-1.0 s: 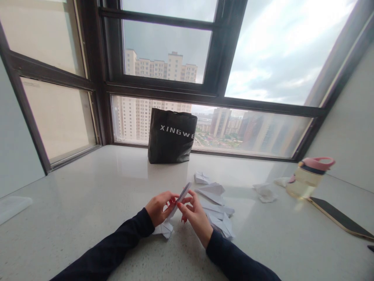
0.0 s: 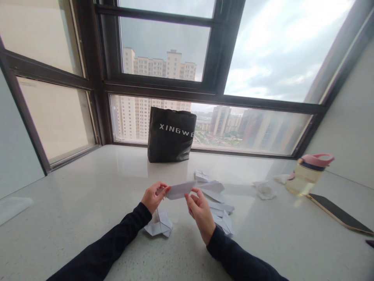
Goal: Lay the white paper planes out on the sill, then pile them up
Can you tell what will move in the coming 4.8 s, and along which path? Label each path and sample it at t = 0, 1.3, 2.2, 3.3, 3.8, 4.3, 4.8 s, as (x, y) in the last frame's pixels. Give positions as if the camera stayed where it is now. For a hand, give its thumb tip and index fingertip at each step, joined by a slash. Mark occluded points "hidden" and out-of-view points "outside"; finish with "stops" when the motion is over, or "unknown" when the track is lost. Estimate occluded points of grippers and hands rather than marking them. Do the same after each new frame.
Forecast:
long white paper plane: (180, 190) (214, 196) (217, 206) (212, 207) stops
small folded white paper plane: (159, 224) (159, 224) (159, 224) (159, 224) (168, 220) (182, 200) (189, 204)
left hand: (170, 188)/(168, 192) (177, 208)/(179, 213) (177, 209)/(178, 214) (176, 201)/(169, 211) (173, 193)/(171, 206) (176, 192)/(176, 189) (186, 212)/(184, 187)
right hand: (188, 193)/(188, 190) (224, 196)/(224, 199) (223, 203)/(225, 206) (222, 189)/(222, 191) (177, 223)/(178, 219) (190, 207)/(189, 211) (195, 205)/(197, 184)

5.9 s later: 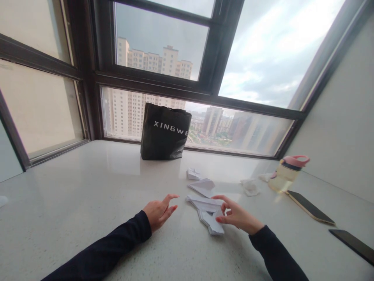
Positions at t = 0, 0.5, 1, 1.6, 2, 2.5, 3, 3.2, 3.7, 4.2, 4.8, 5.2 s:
left hand: (174, 207)/(177, 198) (174, 208)/(177, 201) (175, 208)/(177, 202) (175, 208)/(177, 203) (172, 203)/(174, 198) (154, 189)/(157, 179) (159, 193)/(161, 185) (160, 198)/(163, 190) stops
right hand: (216, 219)/(212, 200) (215, 213)/(213, 214) (213, 229)/(212, 220) (214, 227)/(213, 218) (198, 216)/(197, 214) (143, 231)/(141, 210) (142, 217)/(142, 201) stops

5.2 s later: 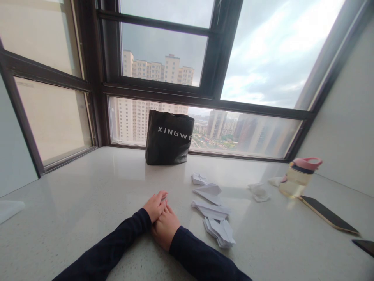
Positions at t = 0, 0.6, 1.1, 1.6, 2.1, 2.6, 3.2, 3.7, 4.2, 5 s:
wide pointed white paper plane: (209, 193) (209, 193) (209, 193) (209, 193) (209, 193) (209, 193) (205, 194) (184, 201) hidden hidden
short folded white paper plane: (199, 180) (199, 180) (199, 180) (199, 180) (199, 180) (199, 180) (199, 180) (199, 180) (195, 180) (191, 183)
left hand: (165, 202)/(168, 195) (164, 203)/(169, 196) (164, 203)/(169, 196) (164, 203)/(169, 197) (164, 198)/(168, 192) (183, 216)/(192, 210) (219, 247)/(229, 236) (165, 191)/(167, 185) (184, 217)/(182, 196) (169, 190)/(166, 183)
right hand: (146, 225)/(147, 208) (147, 224)/(147, 208) (146, 226)/(147, 209) (147, 224)/(147, 208) (150, 223)/(148, 211) (205, 173)/(201, 171) (201, 190)/(199, 183) (188, 186)/(186, 178) (193, 186)/(194, 177) (189, 189)/(190, 182)

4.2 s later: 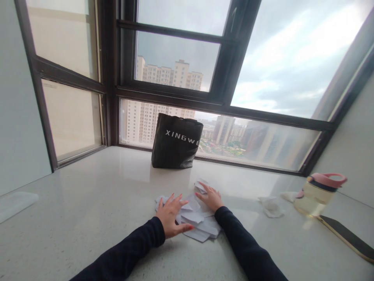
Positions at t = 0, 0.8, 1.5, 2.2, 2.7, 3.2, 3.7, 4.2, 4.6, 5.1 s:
left hand: (189, 226)/(187, 203) (174, 195)/(171, 187) (171, 198)/(170, 180) (178, 219)/(178, 204) (155, 178)/(156, 168) (166, 204)/(167, 186) (158, 195)/(164, 182) (170, 205)/(173, 192) (170, 194)/(168, 187) (171, 190)/(169, 187)
right hand: (198, 193)/(199, 184) (195, 196)/(195, 189) (199, 194)/(197, 190) (194, 231)/(188, 199) (197, 187)/(195, 186) (179, 216)/(181, 198) (195, 192)/(194, 189) (178, 216)/(188, 185) (192, 198)/(193, 186) (196, 198)/(189, 193)

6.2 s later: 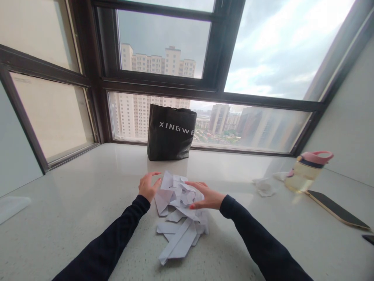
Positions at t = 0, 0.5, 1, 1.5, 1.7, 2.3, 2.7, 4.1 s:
long white paper plane: (178, 241) (178, 241) (178, 241) (178, 241) (178, 241) (178, 237) hidden (188, 221)
left hand: (160, 180)/(160, 175) (170, 186)/(171, 181) (182, 199)/(181, 179) (162, 182)/(166, 173) (161, 181)/(162, 172) (165, 185)/(168, 178) (167, 185)/(165, 177) (167, 190)/(169, 184)
right hand: (192, 210)/(186, 185) (188, 194)/(187, 193) (189, 187)/(191, 195) (189, 201)/(185, 188) (189, 195)/(186, 184) (183, 258)/(168, 212) (190, 197)/(198, 180) (188, 183)/(186, 181)

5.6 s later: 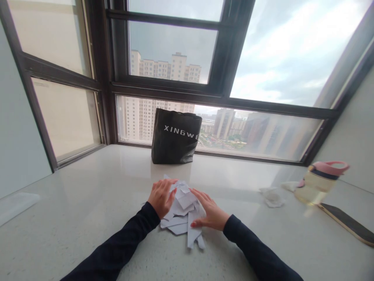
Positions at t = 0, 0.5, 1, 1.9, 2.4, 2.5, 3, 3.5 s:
left hand: (174, 191)/(178, 183) (204, 248)/(210, 239) (181, 204)/(185, 194) (164, 221)/(172, 193) (184, 230)/(183, 198) (184, 217)/(186, 202) (170, 212)/(173, 204) (173, 211)/(175, 202)
right hand: (192, 226)/(189, 191) (198, 194)/(192, 191) (190, 210)/(191, 189) (188, 178)/(181, 182) (181, 172)/(177, 176) (180, 171)/(177, 178) (158, 173)/(154, 182) (161, 170)/(157, 176)

